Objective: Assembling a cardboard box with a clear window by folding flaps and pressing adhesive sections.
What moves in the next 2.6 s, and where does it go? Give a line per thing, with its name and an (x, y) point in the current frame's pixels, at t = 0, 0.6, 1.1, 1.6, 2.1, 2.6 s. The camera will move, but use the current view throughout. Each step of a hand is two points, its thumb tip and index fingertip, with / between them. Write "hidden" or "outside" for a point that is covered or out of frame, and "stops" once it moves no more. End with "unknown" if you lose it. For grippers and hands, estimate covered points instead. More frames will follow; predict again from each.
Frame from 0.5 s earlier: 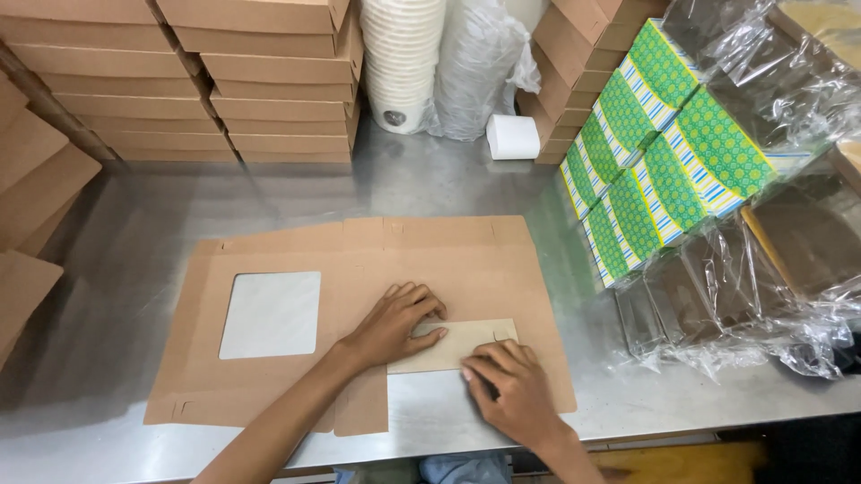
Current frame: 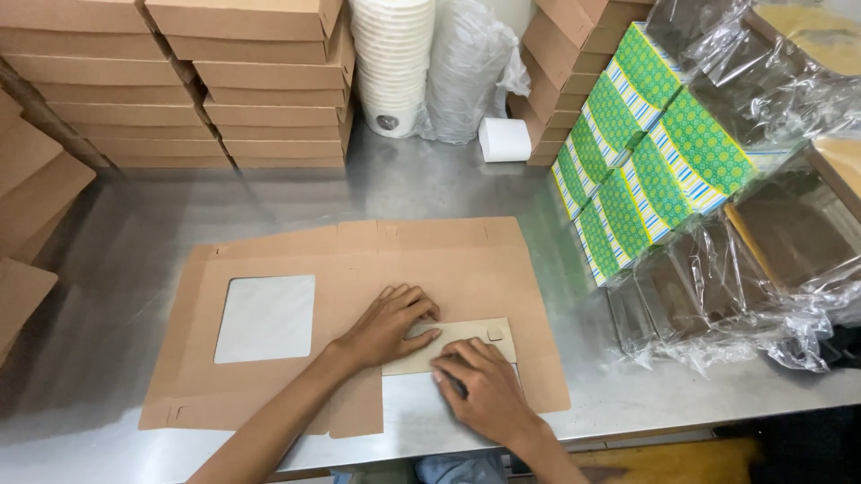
left hand: (438, 332)/(435, 320) (435, 322)/(433, 319) (439, 275)/(428, 219) (440, 265)/(433, 221) (465, 342)/(442, 285) (466, 347)/(444, 289)
right hand: (435, 372)/(432, 366) (431, 378)/(431, 364) (469, 353)/(469, 344) (473, 351)/(478, 339) (486, 351)/(484, 355) (470, 260)/(470, 260)

